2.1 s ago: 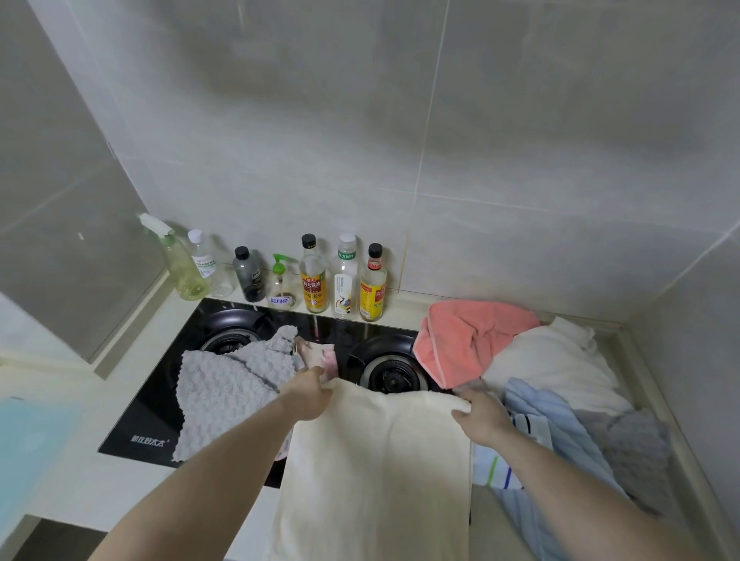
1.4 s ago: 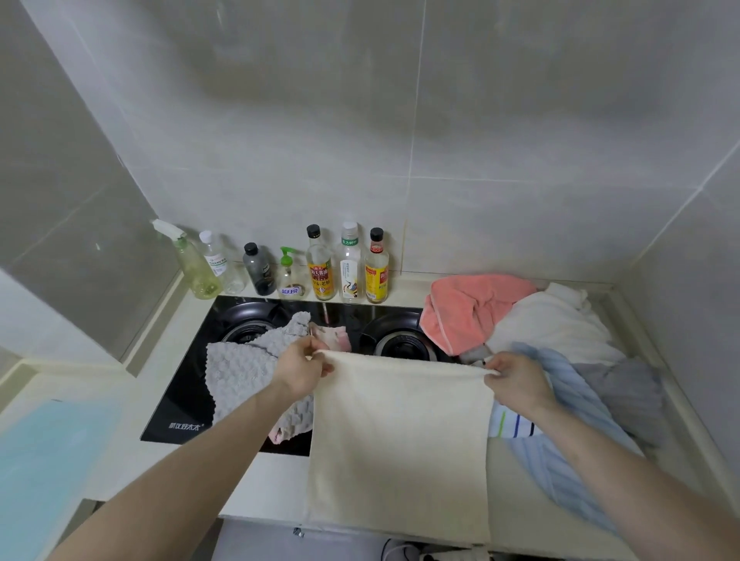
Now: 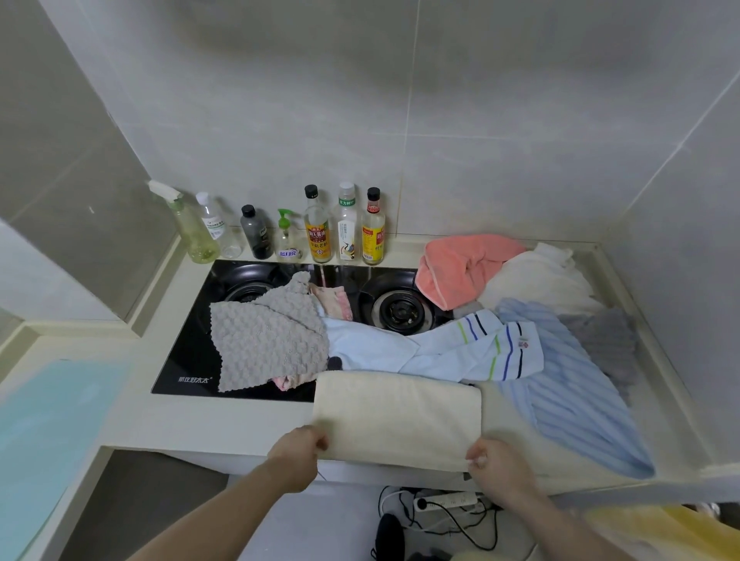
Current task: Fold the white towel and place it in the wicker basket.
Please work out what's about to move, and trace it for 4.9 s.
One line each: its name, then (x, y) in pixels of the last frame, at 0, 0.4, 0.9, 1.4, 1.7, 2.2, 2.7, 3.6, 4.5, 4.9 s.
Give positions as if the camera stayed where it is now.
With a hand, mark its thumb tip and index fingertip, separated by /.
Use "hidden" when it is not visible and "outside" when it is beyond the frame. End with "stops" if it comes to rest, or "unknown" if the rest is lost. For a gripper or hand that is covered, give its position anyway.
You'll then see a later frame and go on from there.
white towel with red band: (398, 420) (402, 420) (407, 420) (406, 419) (422, 407) (379, 414) (375, 415) (379, 417) (390, 404) (393, 413)
left hand: (306, 453)/(325, 446) (371, 437)/(385, 414) (384, 437)/(404, 404) (381, 439)/(401, 403) (368, 436)/(374, 404) (344, 447)/(342, 415) (329, 436)/(330, 409) (356, 389)/(338, 383) (361, 397)/(363, 383) (353, 425)/(365, 414)
right hand: (471, 467)/(469, 465) (468, 419)/(488, 408) (462, 419)/(478, 413) (463, 410)/(461, 407) (480, 385)/(480, 377) (382, 410)/(374, 392) (355, 424)/(356, 387) (393, 382)/(397, 372) (417, 388)/(417, 376) (429, 413)/(415, 399)

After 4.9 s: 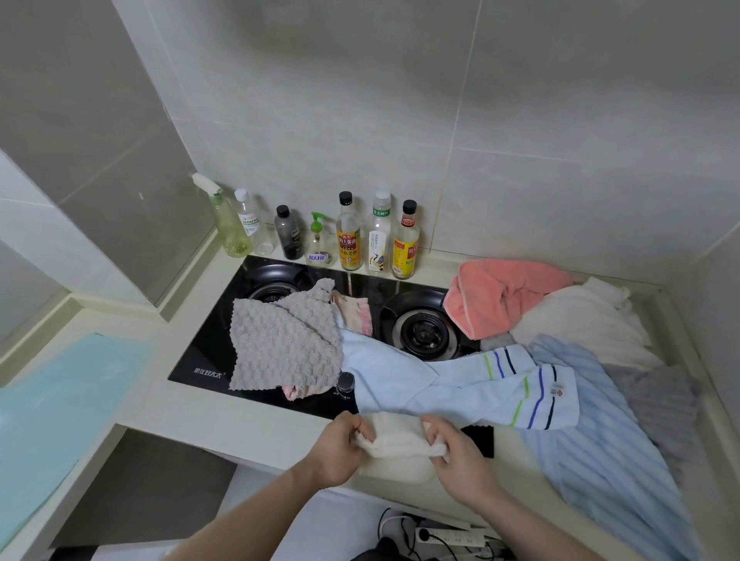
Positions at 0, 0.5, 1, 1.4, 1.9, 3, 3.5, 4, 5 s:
white towel with red band: (398, 446) (392, 449) (400, 447) (398, 450) (386, 457) outside outside hidden hidden
left hand: (353, 451)/(368, 442) (361, 463)/(365, 449) (366, 451)/(357, 419) (367, 454)/(351, 429) (355, 457)/(346, 446) outside outside unknown
right hand: (438, 454)/(423, 436) (418, 464)/(419, 467) (417, 459)/(434, 431) (418, 459)/(428, 437) (418, 454)/(419, 441) outside outside unknown

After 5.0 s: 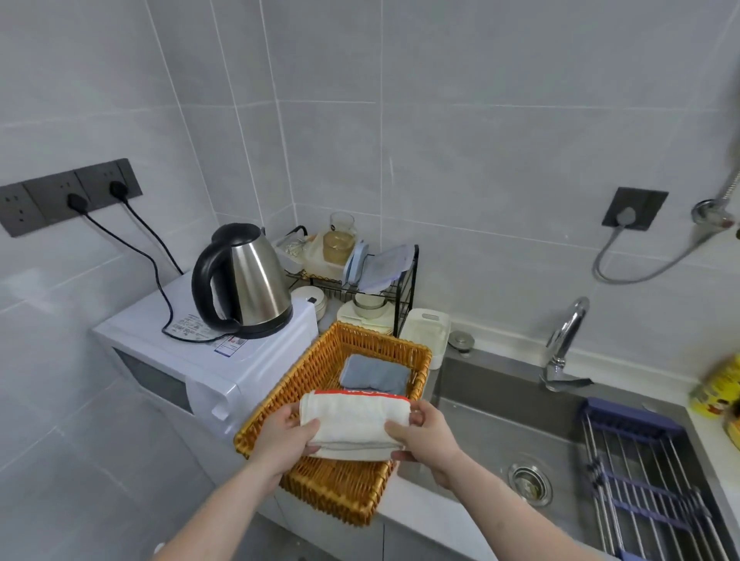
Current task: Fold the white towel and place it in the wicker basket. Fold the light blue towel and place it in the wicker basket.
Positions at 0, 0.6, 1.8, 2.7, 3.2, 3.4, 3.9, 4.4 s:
white towel with red band: (354, 423) (344, 406) (359, 397) hidden hidden hidden hidden hidden
left hand: (318, 423)/(310, 408) (315, 403)/(315, 398) (341, 385)/(355, 378) outside unknown
right hand: (385, 424)/(400, 407) (370, 405)/(380, 393) (372, 413)/(377, 393) unknown

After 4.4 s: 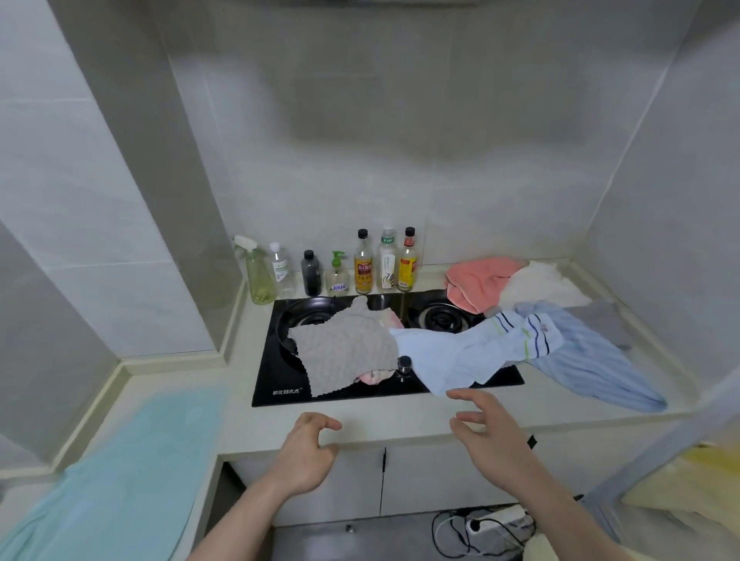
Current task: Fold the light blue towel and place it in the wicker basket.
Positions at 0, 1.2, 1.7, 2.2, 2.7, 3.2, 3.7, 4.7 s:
light blue towel with striped ends: (468, 350) (468, 350) (474, 347) (479, 311) (461, 331) (456, 347) (441, 381) (445, 314)
left hand: (332, 444)/(342, 424) (421, 394)/(433, 383) (442, 365)/(449, 357) (494, 251)/(499, 231) (471, 272)/(466, 276) (429, 309)/(422, 313) (474, 313)/(456, 297) (416, 250)/(403, 245)
right hand: (454, 418)/(447, 393) (494, 373)/(491, 358) (517, 362)/(512, 346) (507, 298)/(518, 257) (520, 290)/(528, 289) (534, 314)/(539, 307) (480, 309)/(478, 314) (510, 209)/(522, 213)

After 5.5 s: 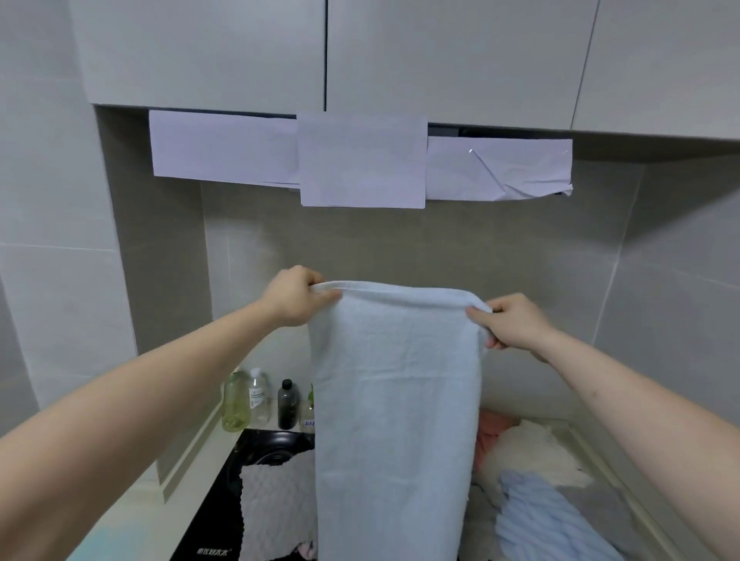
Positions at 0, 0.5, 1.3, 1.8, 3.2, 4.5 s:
light blue towel with striped ends: (395, 422) (420, 333) outside outside (399, 532) (412, 525)
left hand: (339, 290)/(312, 305) (344, 197)/(343, 215) outside (342, 536)/(320, 554) (351, 500)/(339, 483) (344, 474)/(353, 474)
right hand: (465, 311)/(482, 332) (523, 218)/(526, 239) outside (496, 551)/outside (445, 493)/(444, 471) (449, 475)/(450, 474)

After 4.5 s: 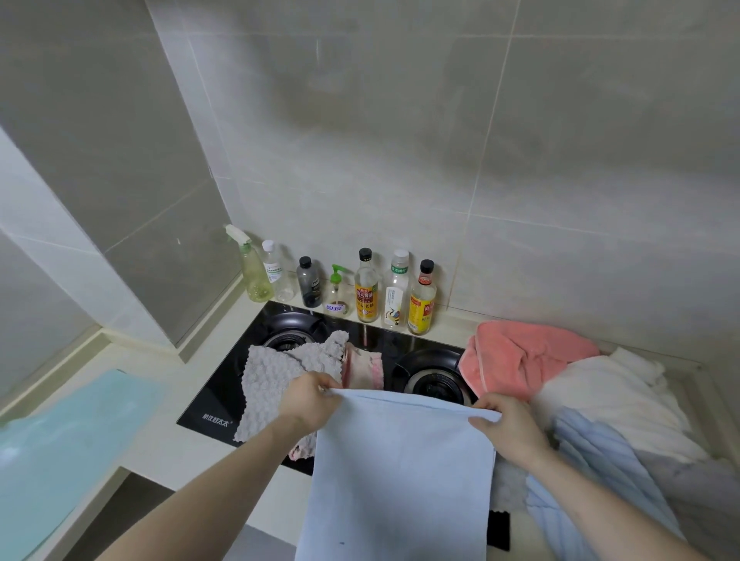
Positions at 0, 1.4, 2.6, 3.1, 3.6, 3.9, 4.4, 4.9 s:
light blue towel with striped ends: (402, 474) (405, 498) (429, 507) (401, 517) (406, 522) (413, 521) (414, 523) (421, 532)
left hand: (330, 396)/(342, 397) (323, 519)/(331, 516) (386, 535)/(403, 505) (358, 512)/(367, 490) (366, 500)/(365, 473) (389, 513)/(389, 474) (382, 495)/(373, 457) (390, 505)/(391, 473)
right hand: (474, 422)/(474, 423) outside/(472, 560) (489, 503)/(491, 491) (416, 512)/(397, 471) (428, 488)/(422, 468) (422, 482)/(441, 462) (437, 496)/(431, 485) (445, 498)/(444, 493)

